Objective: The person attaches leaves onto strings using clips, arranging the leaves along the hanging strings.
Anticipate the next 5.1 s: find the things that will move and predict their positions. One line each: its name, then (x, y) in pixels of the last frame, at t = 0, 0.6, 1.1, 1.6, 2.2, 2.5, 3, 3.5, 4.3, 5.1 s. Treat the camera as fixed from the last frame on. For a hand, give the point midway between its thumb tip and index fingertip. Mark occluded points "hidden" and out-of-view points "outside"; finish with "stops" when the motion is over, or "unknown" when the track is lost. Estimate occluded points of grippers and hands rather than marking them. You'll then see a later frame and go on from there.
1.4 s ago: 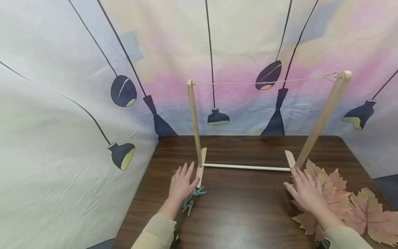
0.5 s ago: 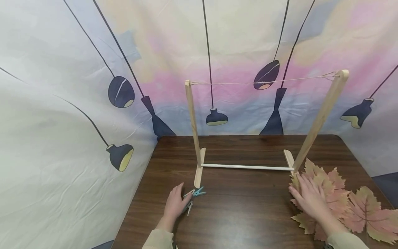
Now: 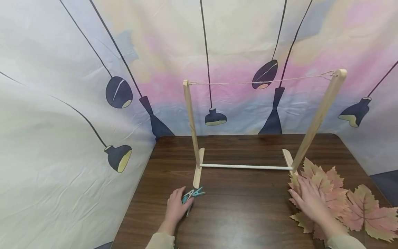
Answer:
orange maple leaf: (321, 187) (321, 187) (321, 187) (321, 187) (321, 187) (321, 187) (318, 192) (316, 193) stops
left hand: (184, 193) (191, 191) (194, 191) (196, 193) (196, 193) (197, 193) (198, 192) (199, 191) (198, 185) (197, 182)
right hand: (290, 183) (295, 187) (308, 198) (316, 202) (313, 213) (309, 214) (306, 216) (308, 220) (319, 225) (326, 229)

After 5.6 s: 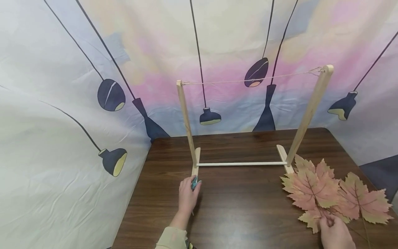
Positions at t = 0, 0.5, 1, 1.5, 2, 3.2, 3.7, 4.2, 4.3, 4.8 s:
teal clothespin: (195, 183) (194, 183) (195, 181) (195, 179) (197, 174) (198, 152) (194, 144) (195, 130) (194, 127) (184, 106)
orange maple leaf: (312, 187) (310, 186) (310, 185) (310, 184) (311, 182) (275, 178) (256, 167) (248, 166) (248, 164) (239, 163)
left hand: (193, 180) (193, 180) (193, 177) (193, 175) (195, 171) (194, 152) (187, 141) (190, 129) (188, 125) (178, 103)
right hand: (321, 222) (320, 222) (325, 222) (326, 217) (329, 196) (288, 167) (267, 156) (259, 149) (257, 147) (237, 133)

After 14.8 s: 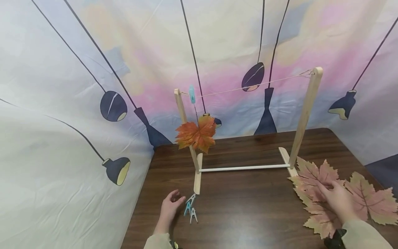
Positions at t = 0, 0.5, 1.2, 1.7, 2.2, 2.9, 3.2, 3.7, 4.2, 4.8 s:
pale gray clothespin: (192, 199) (192, 199) (192, 199) (189, 199) (188, 199) (188, 199) (187, 199) (186, 198) (184, 197) (183, 194)
orange maple leaf: (316, 180) (316, 180) (316, 180) (316, 180) (322, 186) (322, 188) (324, 187) (327, 189) (329, 189) (335, 190)
left hand: (176, 195) (182, 202) (184, 204) (183, 203) (183, 203) (183, 203) (182, 203) (181, 202) (179, 200) (177, 195)
right hand: (317, 183) (325, 188) (337, 195) (335, 204) (338, 212) (341, 212) (344, 212) (346, 215) (347, 214) (350, 209)

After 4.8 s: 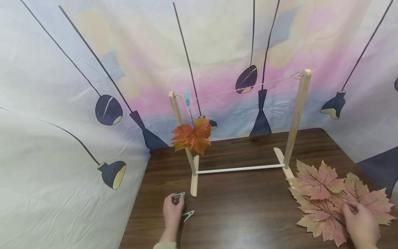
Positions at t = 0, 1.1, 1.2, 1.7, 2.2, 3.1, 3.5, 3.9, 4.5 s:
pale gray clothespin: (180, 196) (177, 184) (176, 183) (175, 177) (168, 163) (166, 149) (169, 132) (173, 118) (176, 106)
orange maple leaf: (318, 181) (324, 176) (325, 175) (319, 175) (301, 173) (262, 174) (256, 170) (250, 164) (245, 156)
left hand: (174, 198) (173, 186) (173, 185) (171, 178) (162, 164) (159, 148) (164, 130) (166, 116) (170, 101)
right hand: (343, 206) (347, 176) (345, 172) (329, 163) (301, 153) (263, 150) (257, 145) (249, 140) (241, 131)

